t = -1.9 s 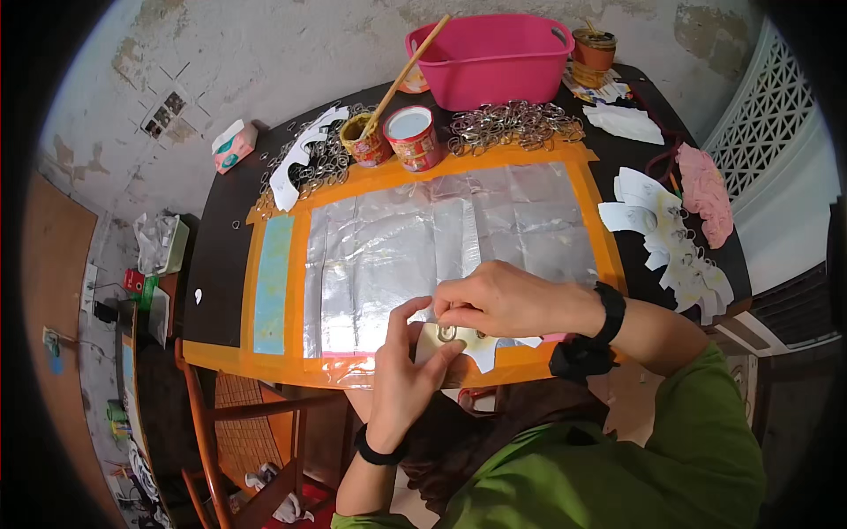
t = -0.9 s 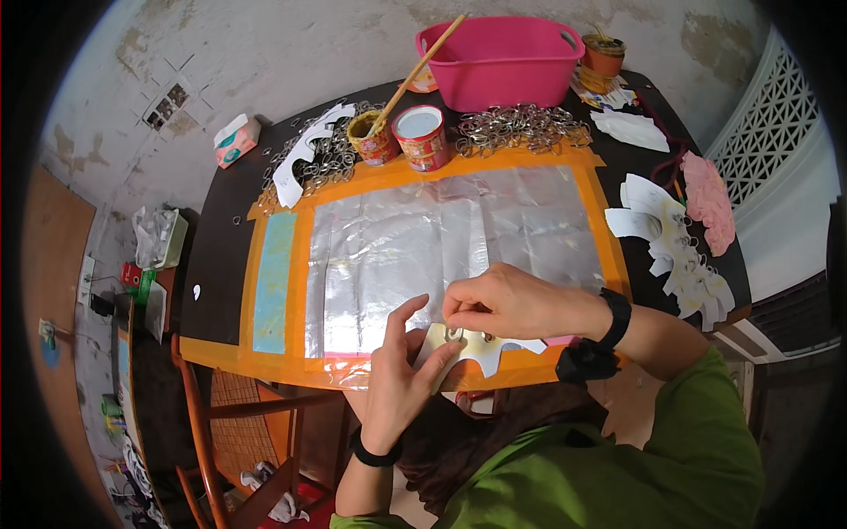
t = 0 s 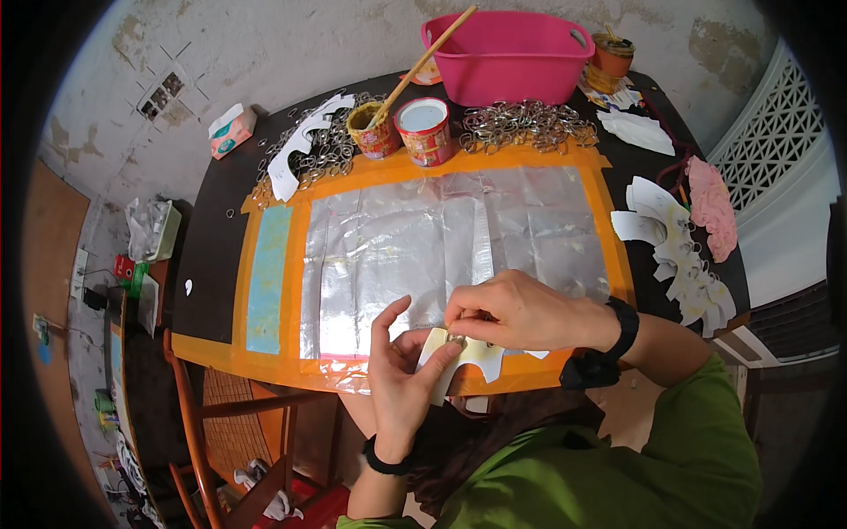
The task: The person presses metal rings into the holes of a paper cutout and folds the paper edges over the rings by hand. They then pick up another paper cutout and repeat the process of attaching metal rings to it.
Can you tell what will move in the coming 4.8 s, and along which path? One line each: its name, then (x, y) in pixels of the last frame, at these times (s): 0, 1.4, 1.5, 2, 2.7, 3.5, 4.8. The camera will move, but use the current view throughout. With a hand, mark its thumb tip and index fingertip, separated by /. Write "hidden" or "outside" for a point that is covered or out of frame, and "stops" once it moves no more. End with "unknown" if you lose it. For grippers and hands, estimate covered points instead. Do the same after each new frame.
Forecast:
left hand: (457, 347)/(409, 301) (459, 349)/(396, 307) (458, 347)/(400, 309) (449, 356)/(434, 305) (454, 359)/(446, 344) (454, 356)/(441, 351) (455, 357)/(447, 354)
right hand: (459, 329)/(456, 323) (462, 341)/(458, 332) (461, 340)/(458, 332) (456, 339)/(462, 334) (470, 347)/(470, 338) (469, 352)/(464, 343) (490, 363)/(478, 356)

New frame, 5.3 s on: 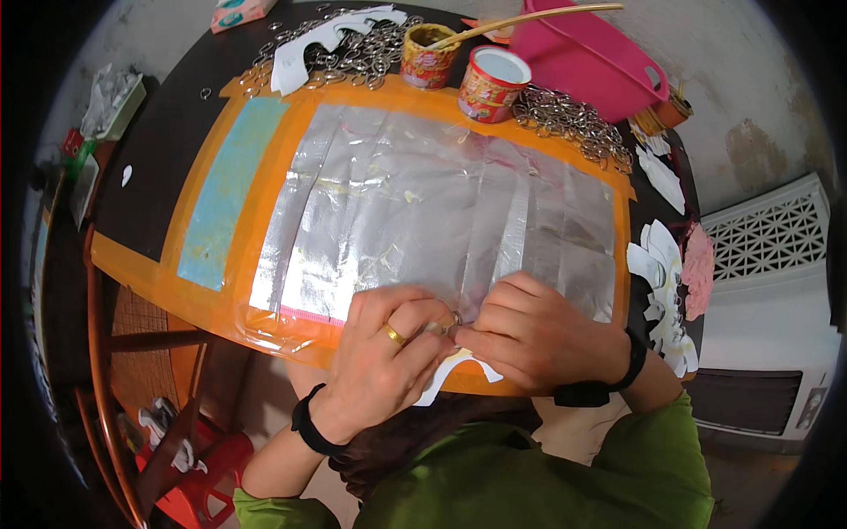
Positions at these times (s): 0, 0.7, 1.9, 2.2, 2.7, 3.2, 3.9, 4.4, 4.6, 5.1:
white paper cutout with rings: (466, 356) (447, 355) (435, 369) (436, 369) (438, 370) (439, 371) (437, 369) (441, 359) (442, 359) (445, 367)
metal ring: (453, 321) hidden (436, 319) (438, 318) (438, 323) (440, 325) (438, 330) stops
left hand: (448, 350)/(441, 343) (433, 337)/(447, 319) (421, 338)/(407, 334) (424, 335)/(410, 337) (410, 335)/(398, 337) (400, 339)/(402, 331) (416, 393)/(421, 352) (430, 403)/(436, 365) (429, 400)/(438, 363) (437, 399)/(435, 360)
right hand: (482, 355)/(471, 336) (472, 365)/(477, 347) (469, 371)/(468, 349) (469, 374)/(471, 349) (473, 375)/(482, 358) (479, 374)/(487, 361) (488, 377)/(498, 365) (489, 378)/(504, 365) (484, 378)/(494, 363) (480, 369)/(480, 356)

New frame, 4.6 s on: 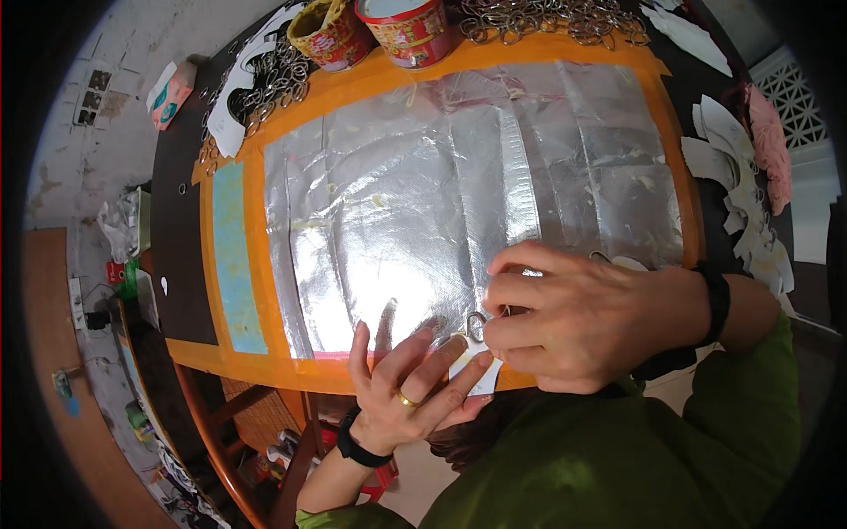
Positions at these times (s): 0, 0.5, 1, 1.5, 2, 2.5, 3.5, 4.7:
white paper cutout with rings: (482, 353) (486, 362) (517, 337) (522, 328) (534, 330) (530, 336) (529, 328) (501, 362)
metal ring: (476, 327) (476, 324) (474, 314) (478, 316) (481, 309) hidden hidden (484, 333)
left hand: (484, 392)/(483, 355) (492, 389)/(474, 356) (511, 376)/(496, 332) (506, 362)/(508, 326) (504, 361)/(509, 327) (504, 353)/(505, 326) (501, 361)/(506, 326) (491, 368)/(426, 323)
right hand: (527, 370)/(535, 350) (521, 361)/(522, 342) (539, 342)/(534, 335) (499, 310)/(486, 301) (485, 308)/(492, 284) (491, 303)/(492, 281) (489, 294)/(491, 281) (479, 357)/(484, 327)

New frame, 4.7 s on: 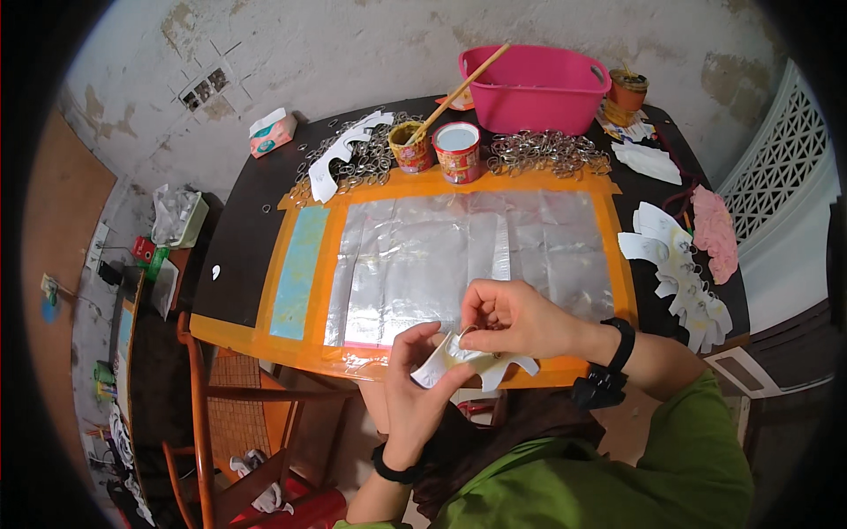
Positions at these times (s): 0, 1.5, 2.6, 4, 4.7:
white paper cutout with rings: (476, 360) (482, 355) (466, 340) (452, 347) (489, 351)
metal ring: (468, 333) (438, 327) (436, 307) (438, 319) hidden
left hand: (469, 366)/(433, 326) (440, 340)/(431, 323) (463, 338)/(435, 321) (464, 359)/(396, 320) (469, 359)/(454, 309)
right hand: (462, 348)/(469, 331) (470, 335)/(457, 334) (468, 329)/(459, 320) (477, 339)/(474, 336) (482, 340)/(484, 336)

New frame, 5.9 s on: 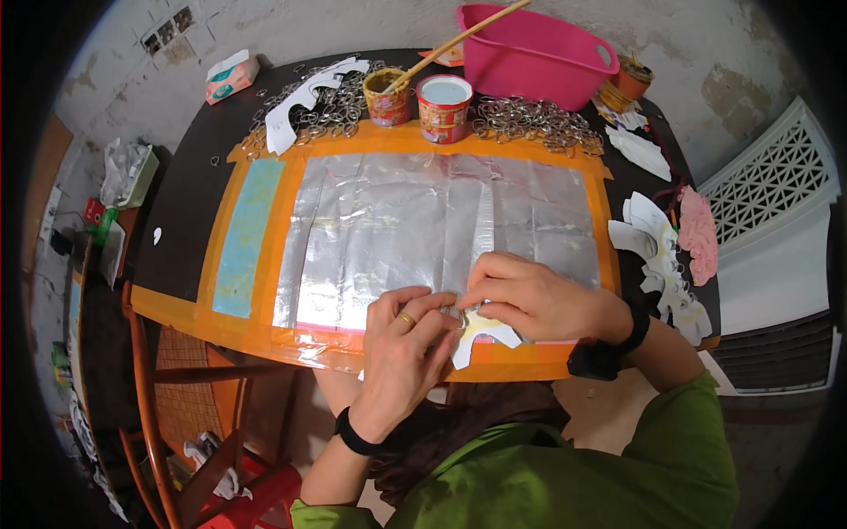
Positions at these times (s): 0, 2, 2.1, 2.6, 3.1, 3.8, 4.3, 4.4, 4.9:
white paper cutout with rings: (476, 329) (465, 347) (462, 349) (458, 349) (455, 353) (451, 352) (453, 356) stops
left hand: (454, 333)/(450, 325) (455, 338)/(449, 334) (451, 342)/(445, 338) (434, 344)/(447, 321) (436, 355)/(448, 333) (436, 354)/(423, 326) (443, 341)/(428, 329) (440, 341)/(426, 332) (431, 340)/(424, 333)
right hand: (480, 326)/(472, 314) (492, 335)/(475, 325) (491, 338)/(472, 325) (486, 349)/(471, 333) (492, 356)/(475, 342) (489, 362)/(475, 347) (491, 358)/(461, 340) (489, 359)/(463, 341) (496, 359)/(484, 344)

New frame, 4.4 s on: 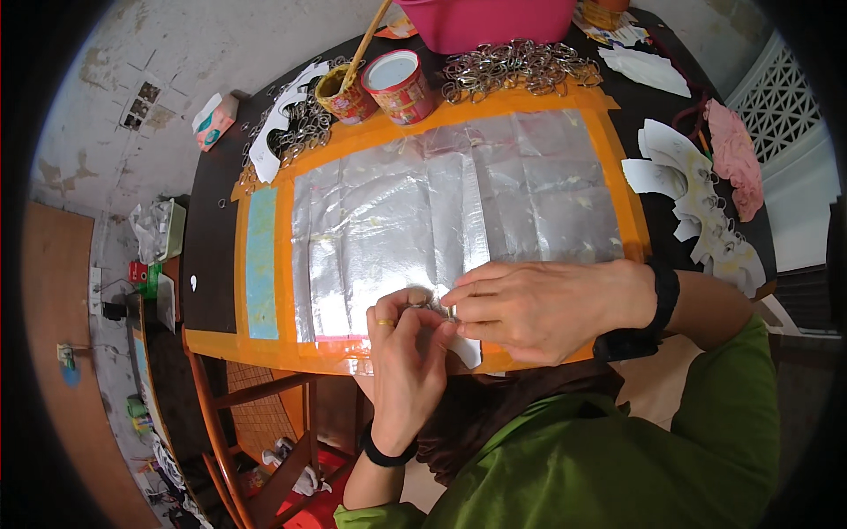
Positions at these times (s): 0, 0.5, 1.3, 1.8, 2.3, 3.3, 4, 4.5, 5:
white paper cutout with rings: (464, 346) (468, 347) (468, 344) (468, 344) (468, 346) (474, 331) (477, 321) (480, 322) (480, 328)
metal ring: (418, 300) hidden hidden (427, 317) (427, 319) (431, 313) (433, 310) (431, 315) hidden
metal ring: (451, 312) (456, 313) (459, 312) (461, 316) (461, 319) (462, 312) (470, 307) (473, 317) (470, 327)
left hand: (453, 331)/(436, 324) (444, 330)/(433, 326) (440, 341)/(449, 332) (467, 376)/(452, 343) (450, 357)/(452, 351) (478, 368)/(464, 343) (451, 339)/(438, 330) (453, 333)/(450, 327) (448, 340)/(446, 338)
right hand: (504, 344)/(472, 330) (508, 345)/(491, 332) (514, 346)/(516, 334) (510, 347)/(510, 334) (503, 351)/(510, 335) (478, 329)/(472, 302) (478, 325)/(463, 294) (481, 331)/(457, 298) (480, 340)/(454, 304)

